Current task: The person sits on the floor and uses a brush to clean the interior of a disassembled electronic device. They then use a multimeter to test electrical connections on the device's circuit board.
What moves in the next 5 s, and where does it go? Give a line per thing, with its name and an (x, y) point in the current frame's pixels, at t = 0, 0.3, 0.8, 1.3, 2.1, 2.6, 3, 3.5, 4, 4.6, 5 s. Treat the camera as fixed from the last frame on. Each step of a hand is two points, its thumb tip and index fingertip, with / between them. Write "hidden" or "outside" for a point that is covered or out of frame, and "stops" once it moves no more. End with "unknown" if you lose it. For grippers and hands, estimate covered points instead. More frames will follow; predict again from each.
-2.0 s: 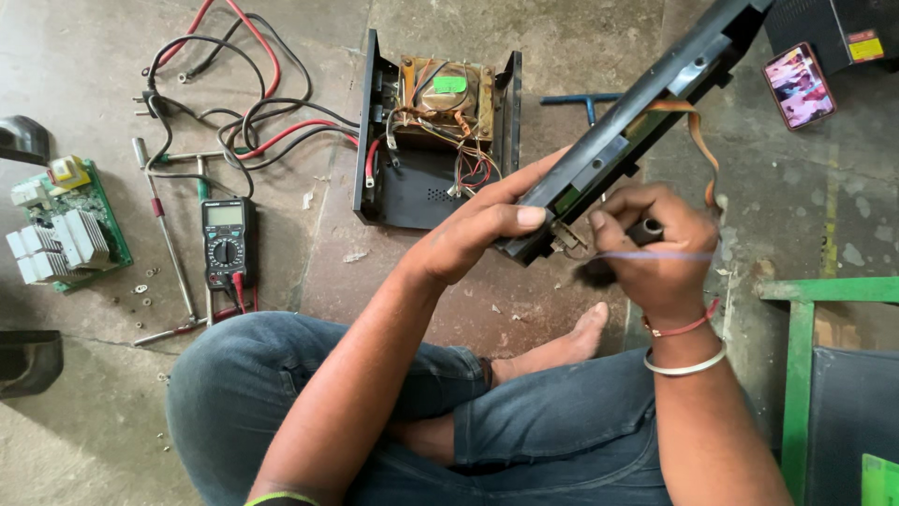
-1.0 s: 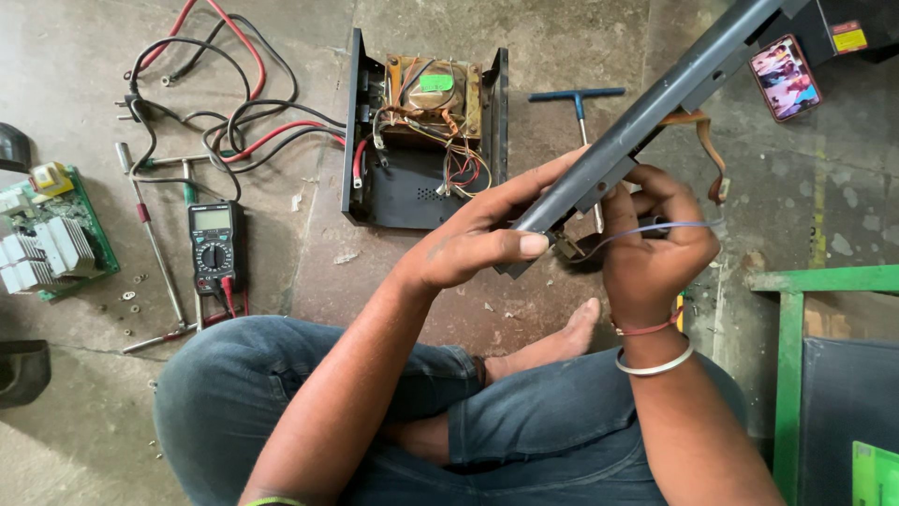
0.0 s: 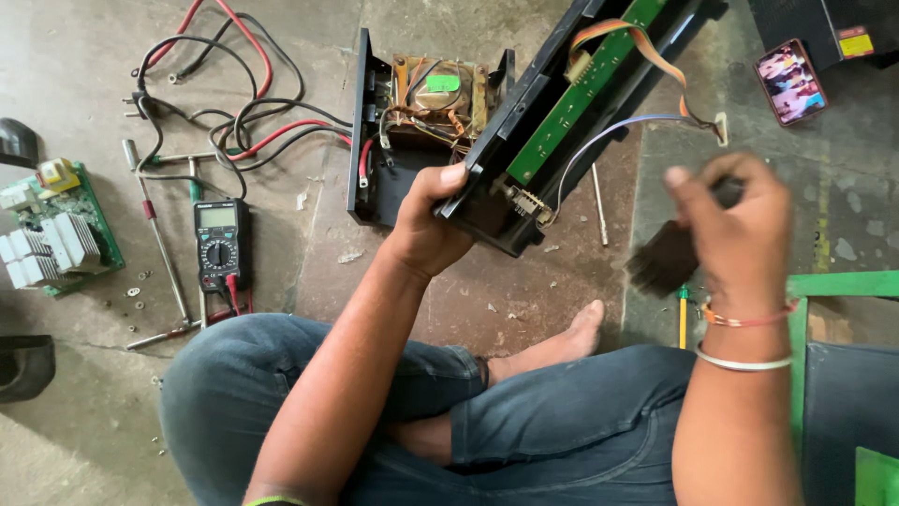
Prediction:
black plastic front panel with green circuit strip: (579, 110) (569, 120) (608, 159) (566, 130) (590, 151) (612, 148) (619, 146) (614, 163) (626, 162) (625, 107) (544, 105)
flat paint brush: (681, 242) (728, 209) (696, 195) (813, 182) (701, 150) (710, 166) (649, 211) (694, 144) (794, 119) (839, 120) (685, 181)
left hand: (453, 169)/(506, 161) (445, 159)/(524, 149) (490, 180)/(548, 194) (446, 174)/(497, 161) (487, 221)/(532, 171) (516, 238)/(541, 164) (533, 263)/(548, 152) (517, 267)/(548, 142) (517, 263)/(546, 138) (528, 233)/(516, 116) (495, 197)/(501, 119)
right hand: (674, 177)/(692, 180) (812, 196)/(835, 165) (755, 187)/(797, 184) outside (695, 165)/(732, 136) (729, 154)/(748, 155) (715, 197)/(706, 175) (682, 166)/(700, 155) (769, 130)/(787, 115) (812, 150)/(826, 129) (735, 196)/(719, 167)

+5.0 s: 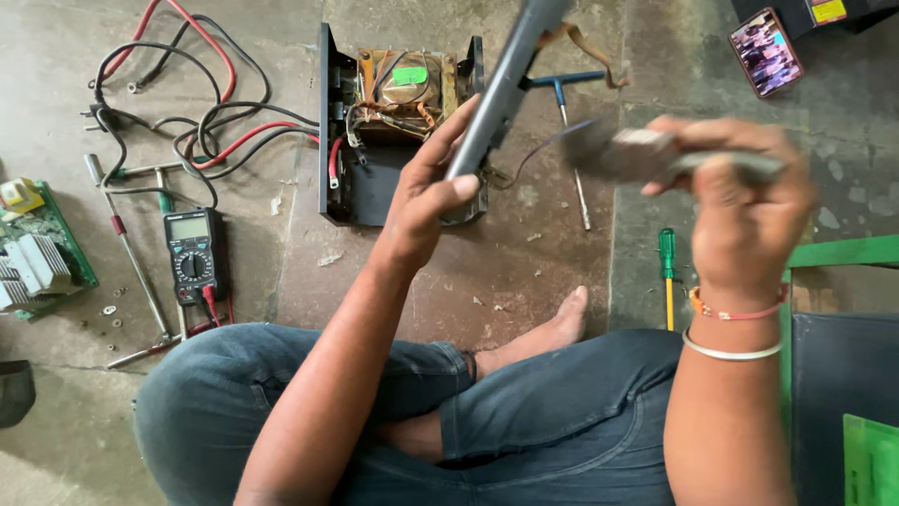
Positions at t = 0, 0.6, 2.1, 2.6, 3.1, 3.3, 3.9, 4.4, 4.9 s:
black plastic front panel with green circuit strip: (506, 87) (466, 78) outside outside outside outside outside stops
flat paint brush: (660, 157) (535, 218) hidden hidden hidden hidden (530, 203) (526, 188) (508, 92)
left hand: (467, 187)/(471, 104) (406, 148)/(464, 127) outside outside outside outside (240, 324)/(168, 288) (354, 252)/(318, 217) (364, 254)/(334, 219)
right hand: (712, 171)/(696, 140) (565, 232)/(552, 204) unknown

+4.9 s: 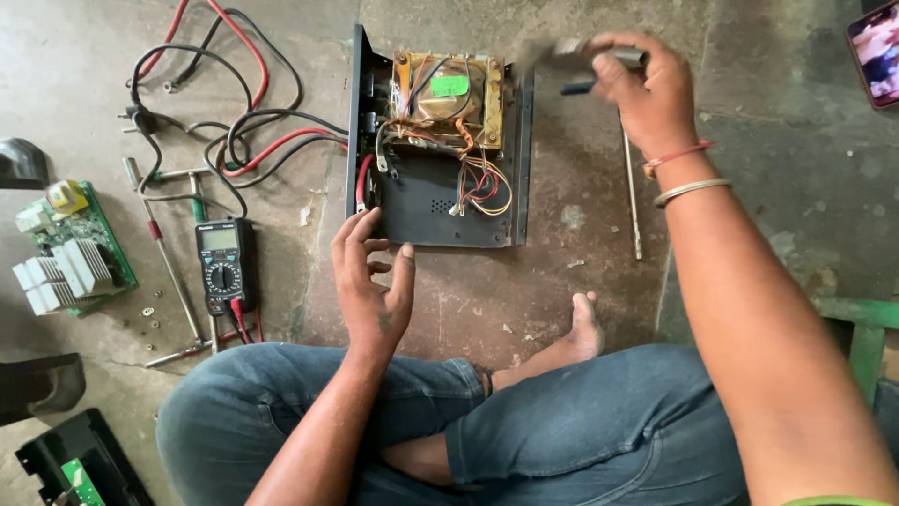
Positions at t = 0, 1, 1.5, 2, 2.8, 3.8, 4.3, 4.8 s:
flat paint brush: (579, 58) (617, 16) (490, 36) (494, 43) (586, 9) (573, 105) (561, 113) (547, 104)
open black metal chassis with transformer: (441, 148) (441, 148) (432, 132) (421, 133) (420, 140) (429, 134) (402, 140) (406, 142)
left hand: (406, 249)/(374, 210) (350, 201)/(313, 178) (362, 162)/(356, 156) (360, 159)/(354, 155) (358, 160)/(354, 159) (366, 163)/(357, 157) (357, 165)/(340, 160) (360, 163)/(341, 158)
right hand: (596, 59)/(597, 45) (629, 10)/(631, 7) (481, 29)/(493, 17) (477, 27)/(492, 6) outside (593, 91)/(593, 86) (577, 113)/(581, 105) (553, 119)/(562, 98)

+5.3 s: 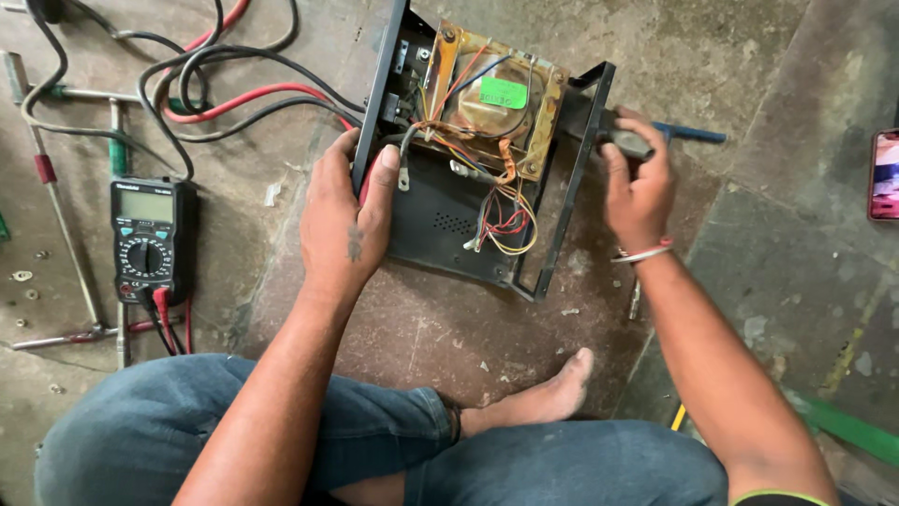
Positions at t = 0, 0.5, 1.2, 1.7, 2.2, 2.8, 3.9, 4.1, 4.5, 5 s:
flat paint brush: (601, 129) (604, 130) (690, 57) (582, 31) (561, 22) outside (537, 4) outside (599, 26) (623, 78)
left hand: (389, 157)/(359, 134) (391, 155)/(362, 131) (394, 155)/(370, 137) stops
right hand: (608, 142)/(624, 119) (603, 138)/(621, 124) (700, 89)/(724, 57) (600, 29)/(593, 2) (564, 40)/(574, 6) (564, 26)/outside (548, 29)/outside (550, 11)/outside outside (607, 83)/(638, 56)

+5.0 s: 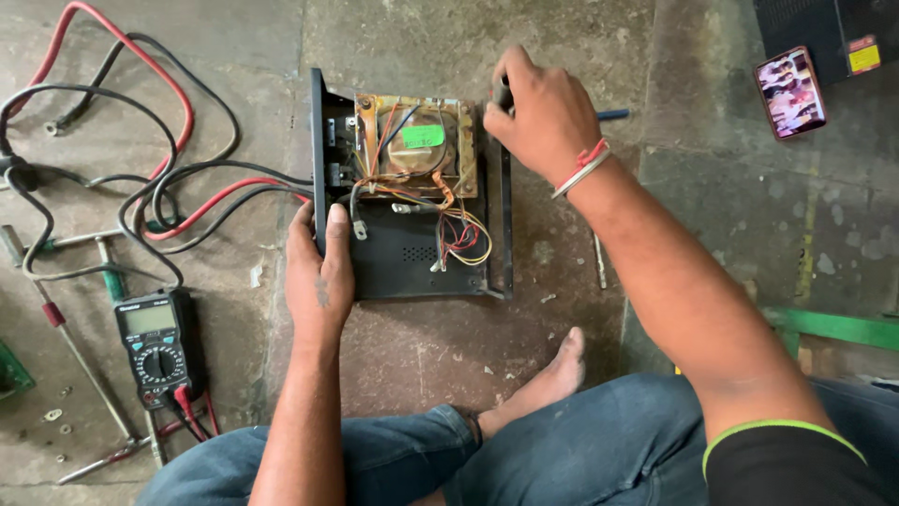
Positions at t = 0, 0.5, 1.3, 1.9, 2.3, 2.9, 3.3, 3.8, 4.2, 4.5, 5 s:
flat paint brush: (500, 98) (494, 110) (492, 101) (495, 101) (490, 113) (489, 88) (495, 110) (497, 106) (495, 120) (483, 78) (479, 88)
right hand: (490, 105)/(505, 79) (483, 120)/(498, 100) (480, 111)/(495, 95) (483, 106)/(495, 90) (478, 123)/(489, 109) (477, 104)/(489, 95) (488, 126)/(498, 115) (487, 122)/(499, 110) (490, 137)/(497, 120) (480, 91)/(491, 73) (475, 104)/(491, 93)

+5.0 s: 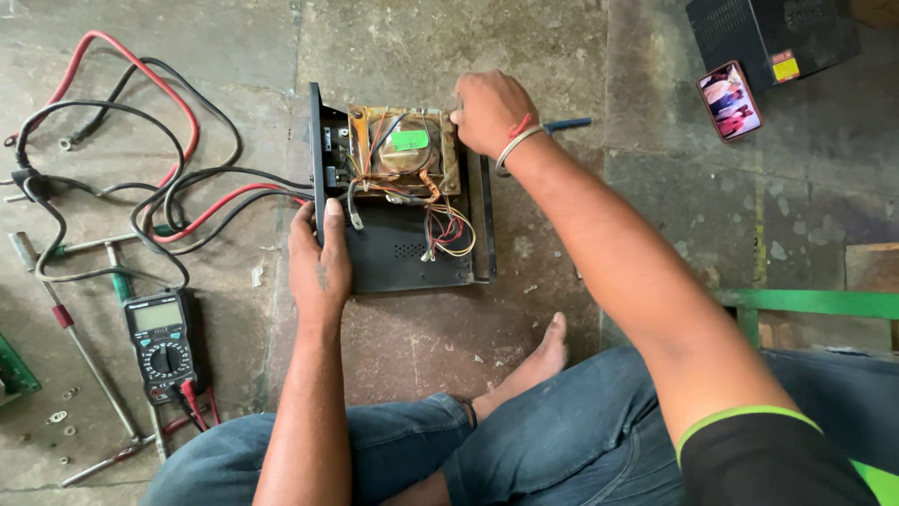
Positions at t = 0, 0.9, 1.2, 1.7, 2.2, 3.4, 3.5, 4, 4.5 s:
flat paint brush: (458, 110) hidden hidden (460, 255) (464, 260) (452, 277) (462, 264) (451, 258) (472, 259)
right hand: (455, 123)/(469, 113) (466, 192)/(479, 184) (460, 214)/(473, 205) (454, 239)/(469, 231) (456, 250)/(474, 240) (449, 250)/(471, 242) (452, 248)/(473, 240) (448, 254)/(466, 241) (475, 252)/(485, 238)

